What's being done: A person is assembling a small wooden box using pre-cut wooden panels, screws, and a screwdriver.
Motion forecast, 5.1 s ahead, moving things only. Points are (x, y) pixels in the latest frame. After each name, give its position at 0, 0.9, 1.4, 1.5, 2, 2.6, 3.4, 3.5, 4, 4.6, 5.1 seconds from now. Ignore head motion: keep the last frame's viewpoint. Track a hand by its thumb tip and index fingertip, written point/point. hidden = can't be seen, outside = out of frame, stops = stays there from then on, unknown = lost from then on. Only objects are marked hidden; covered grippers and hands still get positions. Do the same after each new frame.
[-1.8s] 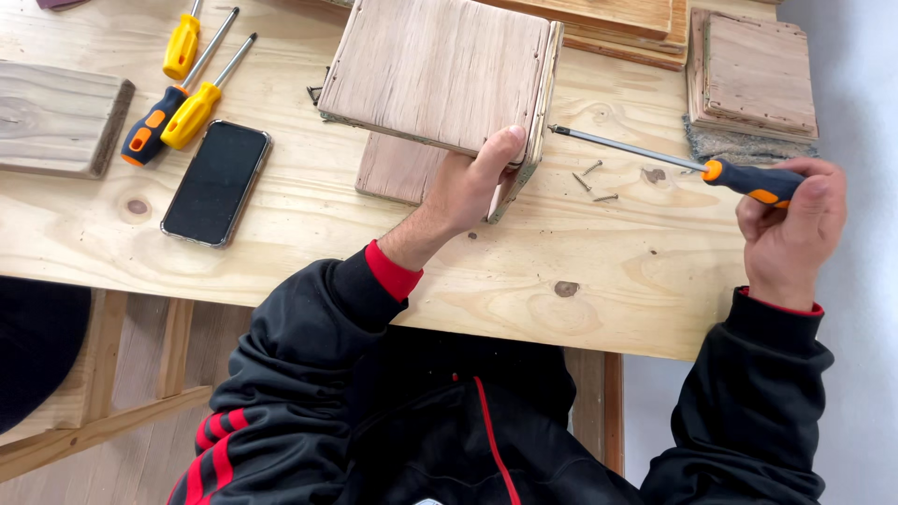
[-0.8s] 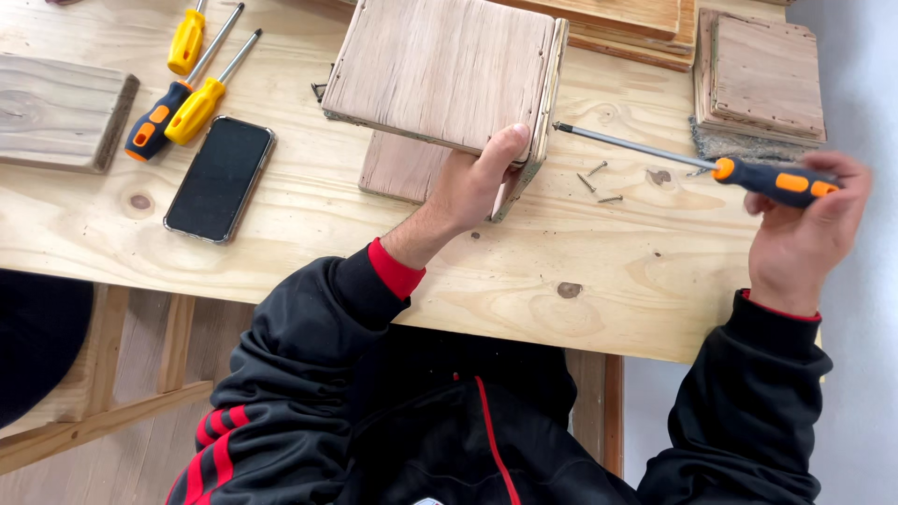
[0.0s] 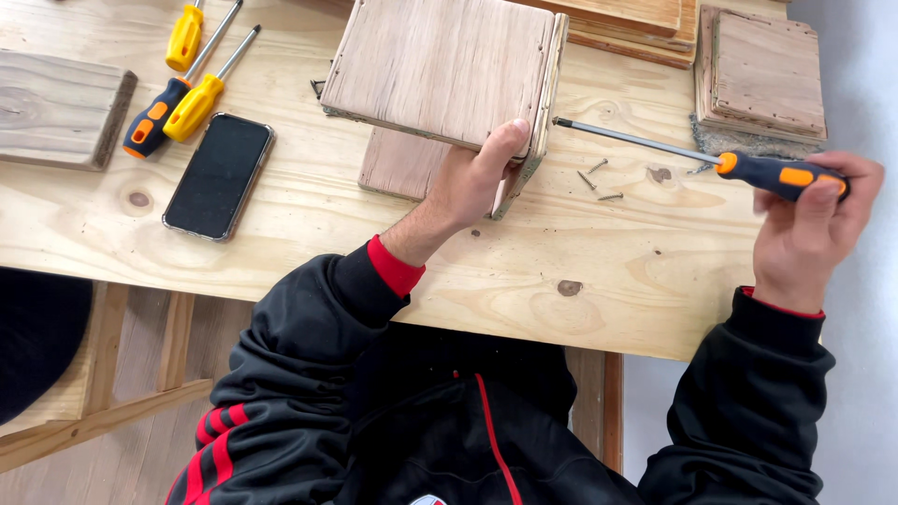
black and orange screwdriver: (728, 164) (717, 166) (720, 162) (722, 161) (721, 158) (717, 160) (742, 141) (731, 127) (643, 146) (658, 132) (658, 132)
three-sided plywood box assembly: (442, 81) (440, 80) (441, 82) (441, 81) (438, 79) (440, 82) (446, 83) (450, 85) (461, 83) (468, 91) (477, 97)
small metal screw: (610, 196) (610, 196) (610, 196) (610, 196) (610, 196) (610, 196) (610, 196) (610, 196) (610, 196) (621, 177) (596, 122)
left hand: (520, 121)/(501, 177) (518, 119)/(501, 176) (518, 121)/(498, 179) (517, 120)/(500, 174) (517, 117)/(502, 166) (517, 119)/(500, 176) (532, 125)/(505, 187) (562, 152)/(513, 184) (536, 147)/(508, 174) (540, 155)/(525, 151) (546, 178)/(533, 167)
right hand: (818, 180)/(826, 160) (849, 178)/(796, 182) (824, 180)/(818, 161) (806, 183)/(827, 162) (809, 180)/(819, 161) (837, 168)/(809, 166) (834, 158)/(806, 174) (821, 158)/(802, 169) (667, 191)/(676, 163) (621, 182)/(621, 179) (606, 130)/(602, 126)

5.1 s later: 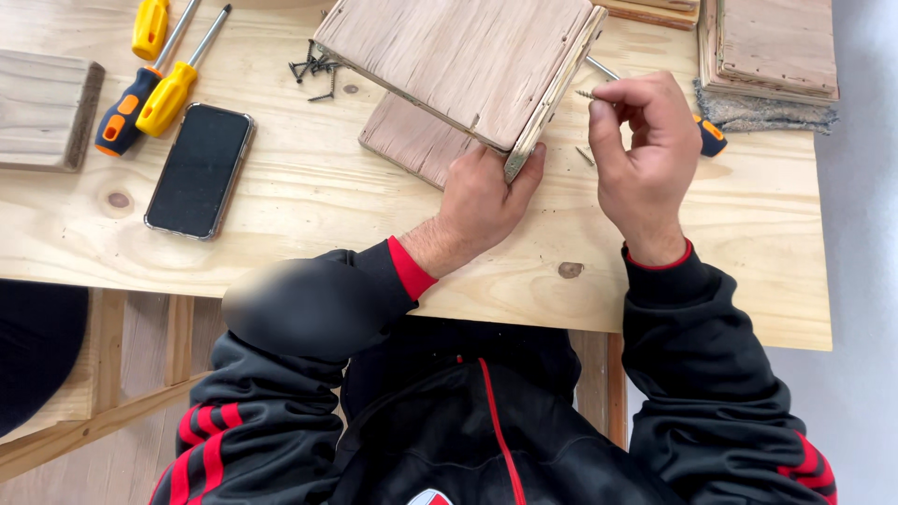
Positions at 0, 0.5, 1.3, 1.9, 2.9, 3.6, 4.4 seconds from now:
black and orange screwdriver: (706, 135) (706, 135) (706, 135) (706, 135) (706, 135) (658, 89) (695, 85)
three-sided plywood box assembly: (460, 70) (463, 70) (465, 69) (465, 70) (466, 70) (438, 61) (412, 59)
small metal screw: (585, 94) (578, 79) hidden hidden hidden (562, 66) (541, 54)
left hand: (538, 156)/(525, 144) (539, 156)/(518, 155) (542, 156)/(513, 166) (542, 158)/(516, 159) (542, 159)/(516, 162) (537, 161)/(510, 191) (521, 146)/(493, 182)
right hand: (599, 101)/(595, 97) (584, 80)/(580, 82) (621, 56)/(567, 134) (601, 61)/(580, 120) (595, 65)/(589, 101) (662, 115)/(678, 86) (703, 101)/(706, 74)

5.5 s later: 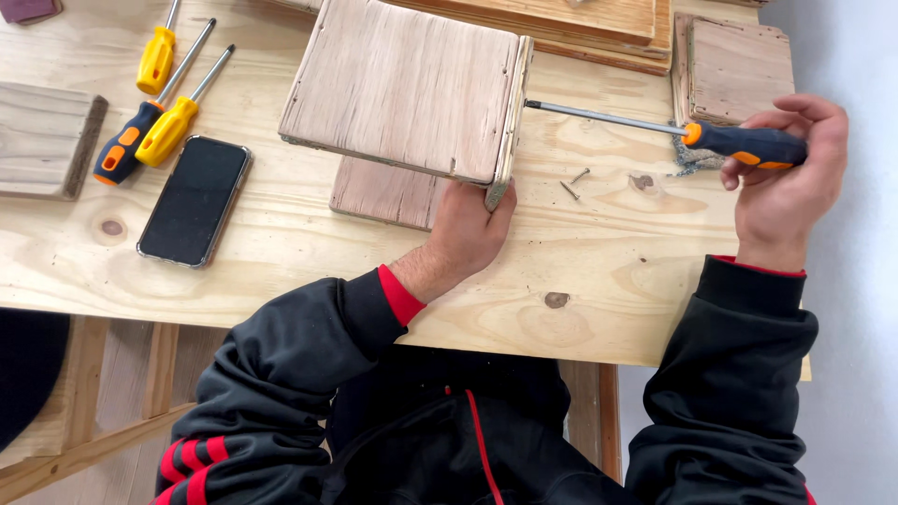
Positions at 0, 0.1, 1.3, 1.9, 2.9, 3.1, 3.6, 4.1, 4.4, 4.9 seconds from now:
black and orange screwdriver: (695, 135) (698, 132) (693, 125) (727, 108) (625, 130) (616, 144) stops
three-sided plywood box assembly: (407, 101) (408, 101) (410, 101) (418, 95) (400, 124) (406, 122) (463, 123) (456, 105) (452, 120) (453, 116)
left hand: (509, 184)/(489, 210) (509, 184)/(485, 211) (505, 186)/(486, 212) (498, 174)/(490, 171) (484, 192)/(472, 143) (522, 204)/(517, 176) (589, 143)/(552, 96) (574, 97)/(557, 108) (555, 84)/(527, 95) (351, 77)/(327, 101)
right hand: (867, 126)/(780, 110) (817, 149)/(798, 116) (796, 122)/(780, 110) (842, 123)/(811, 139) (661, 159)/(669, 131) (637, 139)/(683, 117) (489, 254)/(542, 142) (536, 172)/(542, 151) (542, 166)/(536, 118) (547, 144)/(542, 154)

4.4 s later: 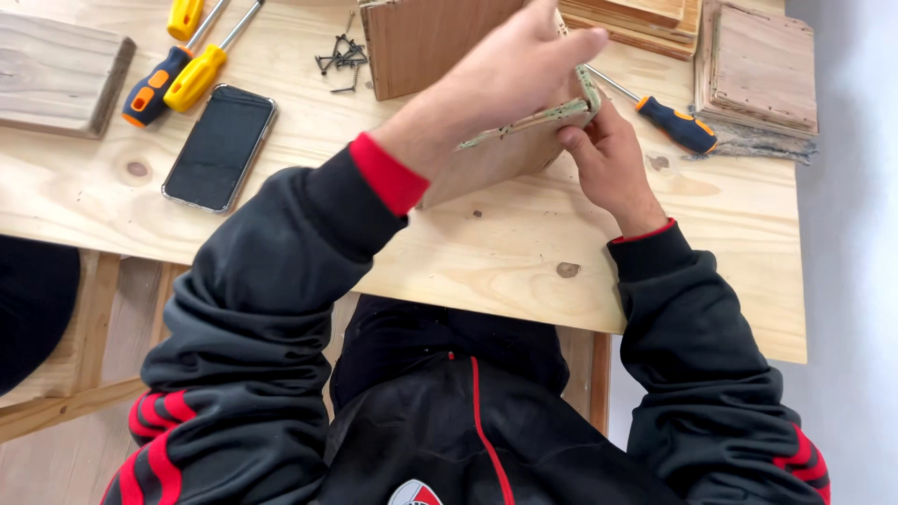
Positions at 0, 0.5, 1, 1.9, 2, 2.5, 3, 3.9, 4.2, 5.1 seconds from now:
three-sided plywood box assembly: (484, 77) (482, 76) (505, 81) (512, 64) stops
square plywood panel: (763, 65) (763, 65) (763, 65) (829, 67) (841, 90) (746, 224) (563, 210) (519, 175) (517, 176) (521, 169)
left hand: (596, 39)/(564, 53) (388, 27)/(362, 49) (440, 157)/(404, 101) (411, 177)/(412, 163) (410, 175)/(412, 161) (511, 230)/(507, 217) (474, 224)/(472, 203) (437, 189)/(427, 157) (434, 188)/(423, 155) (434, 195)/(422, 164)
right hand: (570, 128)/(565, 83) (573, 111)/(567, 121) (616, 104)/(576, 71) (807, 99)/(816, 107) (867, 109)/(844, 129) (826, 274)/(812, 235) (596, 219)/(618, 208) (580, 183)/(590, 157) (579, 181)/(582, 169) (552, 192)/(564, 192)

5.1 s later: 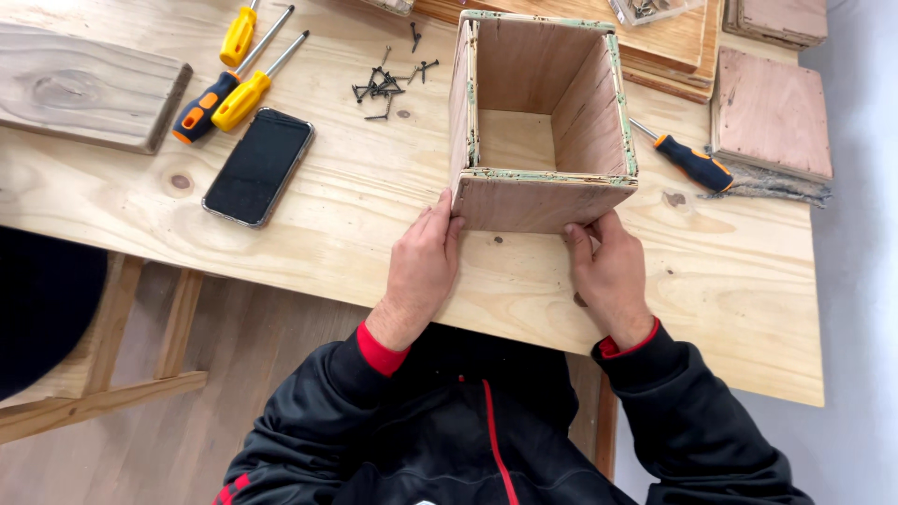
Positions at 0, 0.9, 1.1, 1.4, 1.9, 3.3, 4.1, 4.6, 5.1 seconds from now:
three-sided plywood box assembly: (539, 98) (539, 98) (539, 98) (539, 98) (539, 98) (539, 98) (561, 106) (563, 104) (508, 122)
left hand: (457, 220)/(447, 190) (454, 223)/(446, 192) (455, 222)/(448, 192) (456, 222)/(448, 189) (455, 221)/(449, 187) (456, 220)/(442, 185) (476, 197)/(470, 160) (506, 135)/(515, 114) (486, 165)/(482, 198)
right hand: (571, 223)/(582, 224) (576, 225)/(580, 222) (596, 221)/(588, 218) (595, 216)/(619, 176) (596, 216)/(651, 171) (590, 220)/(640, 174) (596, 221)/(618, 185) (597, 220)/(593, 202) (598, 197)/(594, 164)

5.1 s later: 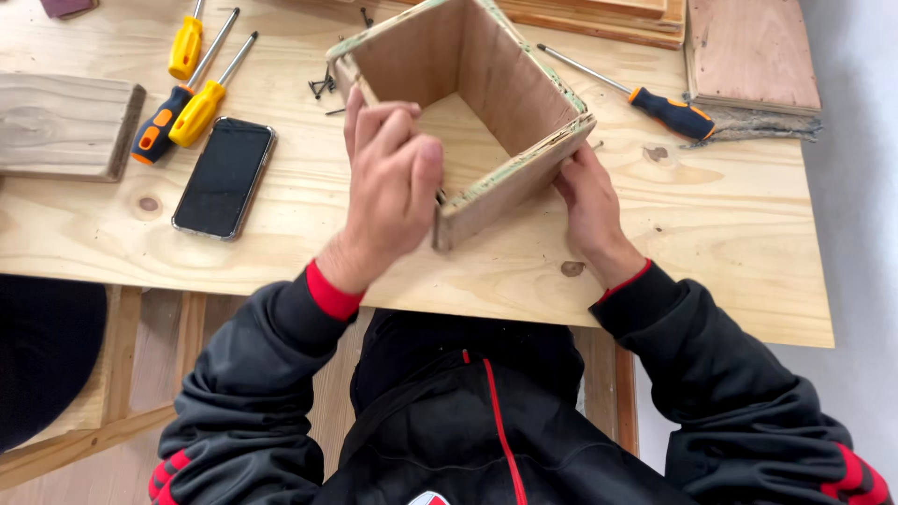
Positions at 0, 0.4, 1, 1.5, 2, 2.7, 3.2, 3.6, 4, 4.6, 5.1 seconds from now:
three-sided plywood box assembly: (449, 95) (424, 117) (413, 120) (416, 115) (410, 112) stops
square plywood panel: (514, 182) (522, 192) (519, 197) stops
small metal screw: hidden hidden hidden hidden hidden hidden hidden hidden hidden (587, 154) (576, 133)
left hand: (426, 143)/(435, 179) (489, 166)/(462, 189) (539, 112)/(535, 113) (539, 137)/(542, 115) (567, 109)/(548, 119) (563, 104)/(560, 114) (567, 103)/(556, 114) (571, 101)/(552, 114) (571, 101)/(555, 114) (567, 104)/(551, 117) (572, 105)/(544, 117)
right hand: (565, 163)/(558, 128) (558, 160)/(549, 156) (576, 112)/(538, 124) (579, 120)/(533, 107) (568, 110)/(524, 120) (568, 113)/(528, 117) (573, 122)/(519, 135) (580, 121)/(529, 125) (583, 125)/(536, 129) (579, 158)/(592, 141) (583, 144)/(587, 146)

